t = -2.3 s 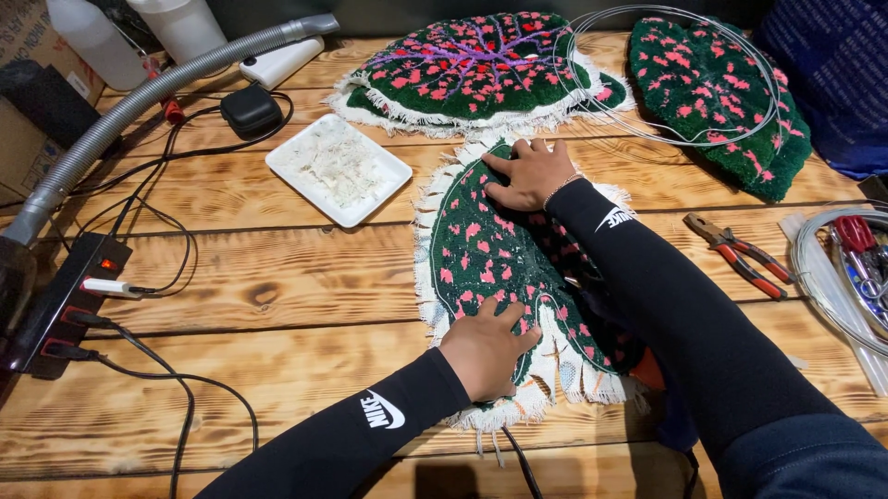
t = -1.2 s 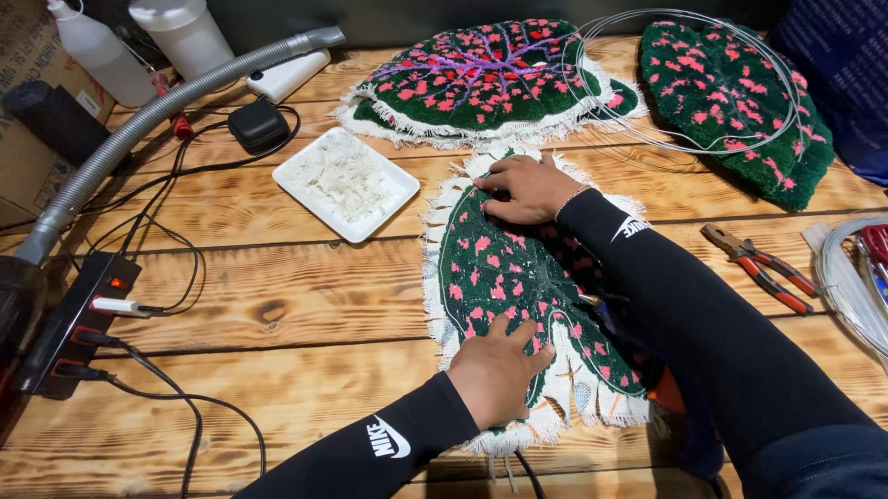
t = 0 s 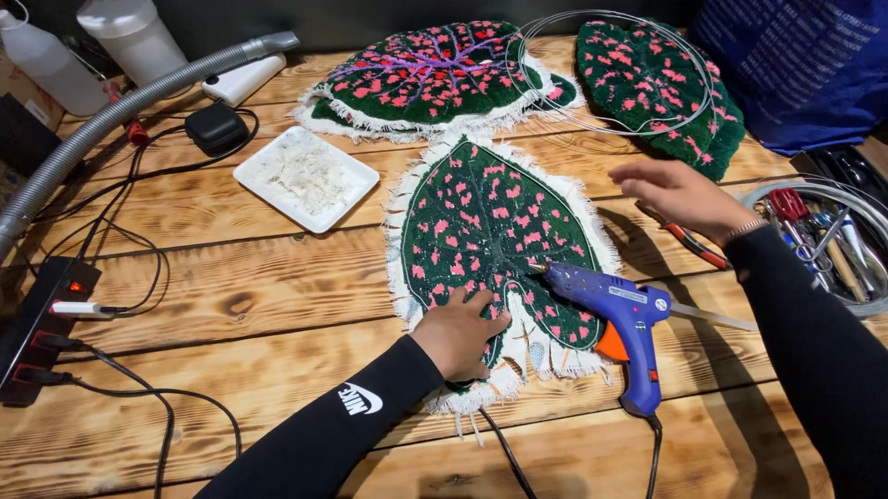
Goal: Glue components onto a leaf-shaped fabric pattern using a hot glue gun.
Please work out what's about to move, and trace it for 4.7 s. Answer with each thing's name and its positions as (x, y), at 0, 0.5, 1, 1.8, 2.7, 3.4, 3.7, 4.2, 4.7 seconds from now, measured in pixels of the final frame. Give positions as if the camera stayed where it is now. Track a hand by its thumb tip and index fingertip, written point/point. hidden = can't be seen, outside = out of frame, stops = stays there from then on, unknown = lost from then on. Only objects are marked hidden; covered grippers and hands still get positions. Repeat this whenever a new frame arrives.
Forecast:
blue hot glue gun with orange trigger: (620, 308) (620, 308) (631, 304) (706, 286) (668, 296) stops
left hand: (482, 380)/(507, 319) (492, 375)/(504, 318) (492, 357)/(507, 316) (493, 361)/(511, 319) stops
right hand: (628, 188)/(612, 179) (667, 332)/(663, 331) (637, 354)/(641, 349) (711, 341)/(676, 313) (673, 340)/(651, 331) (582, 357)/(576, 339) (586, 364)/(569, 335) (605, 366)/(566, 330) (615, 363)/(567, 333)

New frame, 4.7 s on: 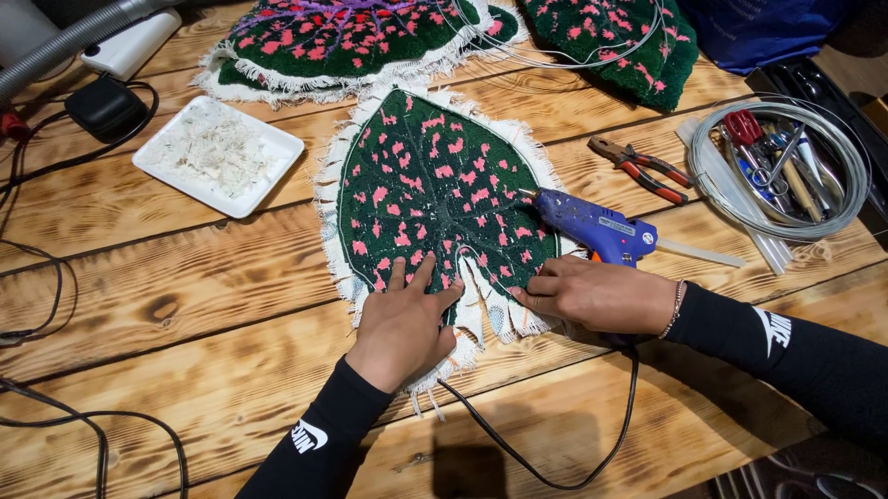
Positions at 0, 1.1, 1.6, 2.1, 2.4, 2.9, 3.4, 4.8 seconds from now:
blue hot glue gun with orange trigger: (604, 231) (604, 231) (606, 240) (662, 226) (655, 219) (600, 256) stops
right hand: (565, 316)/(516, 291) (559, 330)/(551, 293) (605, 301)/(646, 249) (672, 285)/(655, 271) (643, 285)/(623, 257) (605, 289)/(576, 270) (617, 274)/(579, 273) (609, 279)/(570, 269)

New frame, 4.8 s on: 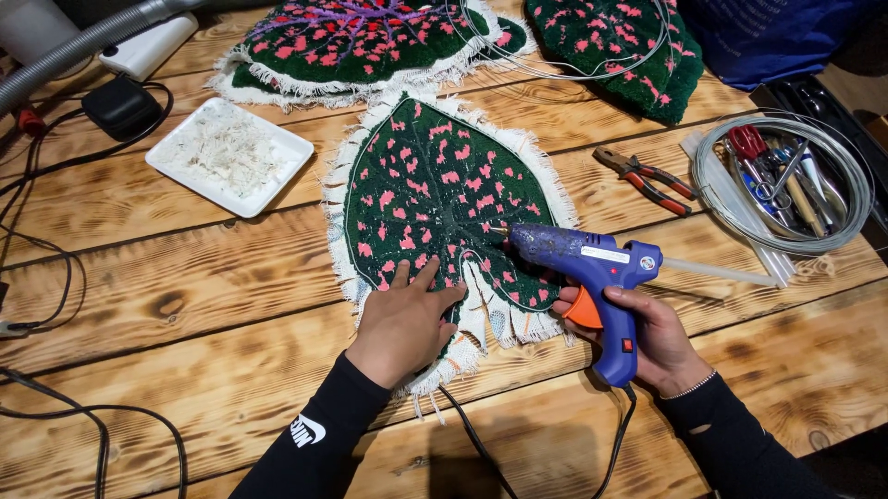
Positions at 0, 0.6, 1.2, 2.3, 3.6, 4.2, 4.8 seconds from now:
right hand: (610, 289)/(571, 279) (613, 291)/(574, 280) (613, 278)/(574, 275) (617, 276)/(576, 277) stops

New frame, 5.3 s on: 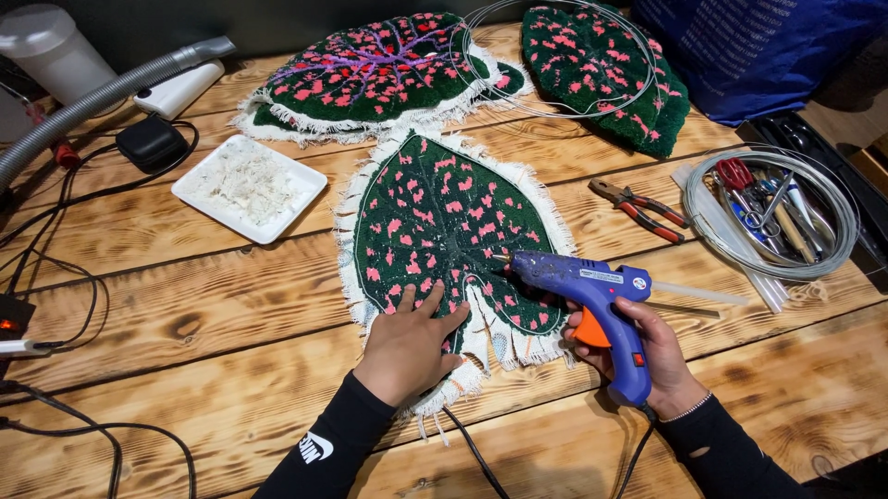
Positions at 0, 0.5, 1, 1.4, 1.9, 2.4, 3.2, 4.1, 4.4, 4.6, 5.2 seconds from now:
left hand: (459, 364)/(466, 306) (462, 357)/(465, 305) (451, 345)/(464, 306) stops

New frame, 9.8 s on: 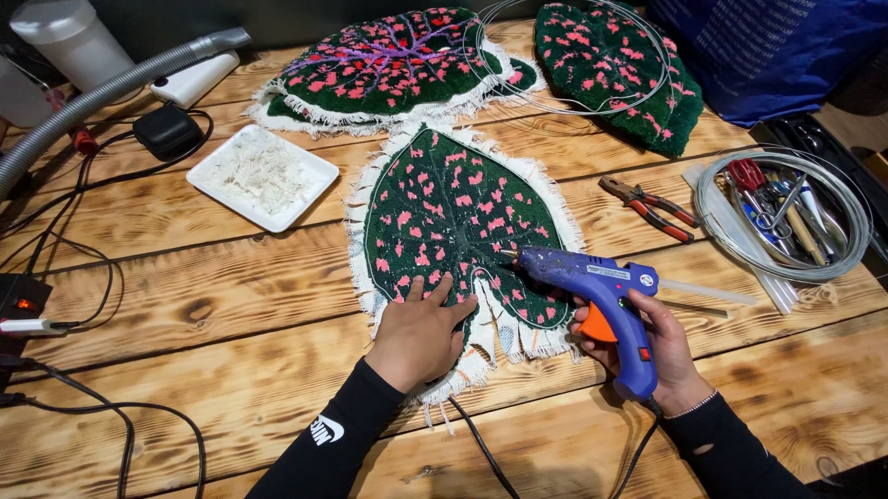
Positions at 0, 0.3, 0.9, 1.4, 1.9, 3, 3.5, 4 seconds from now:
right hand: (634, 287)/(584, 294) (634, 288)/(584, 295) (635, 288)/(584, 293) (633, 288)/(580, 299) (633, 289)/(581, 298) (633, 288)/(580, 298) (619, 298)/(579, 299) (627, 292)/(585, 300)

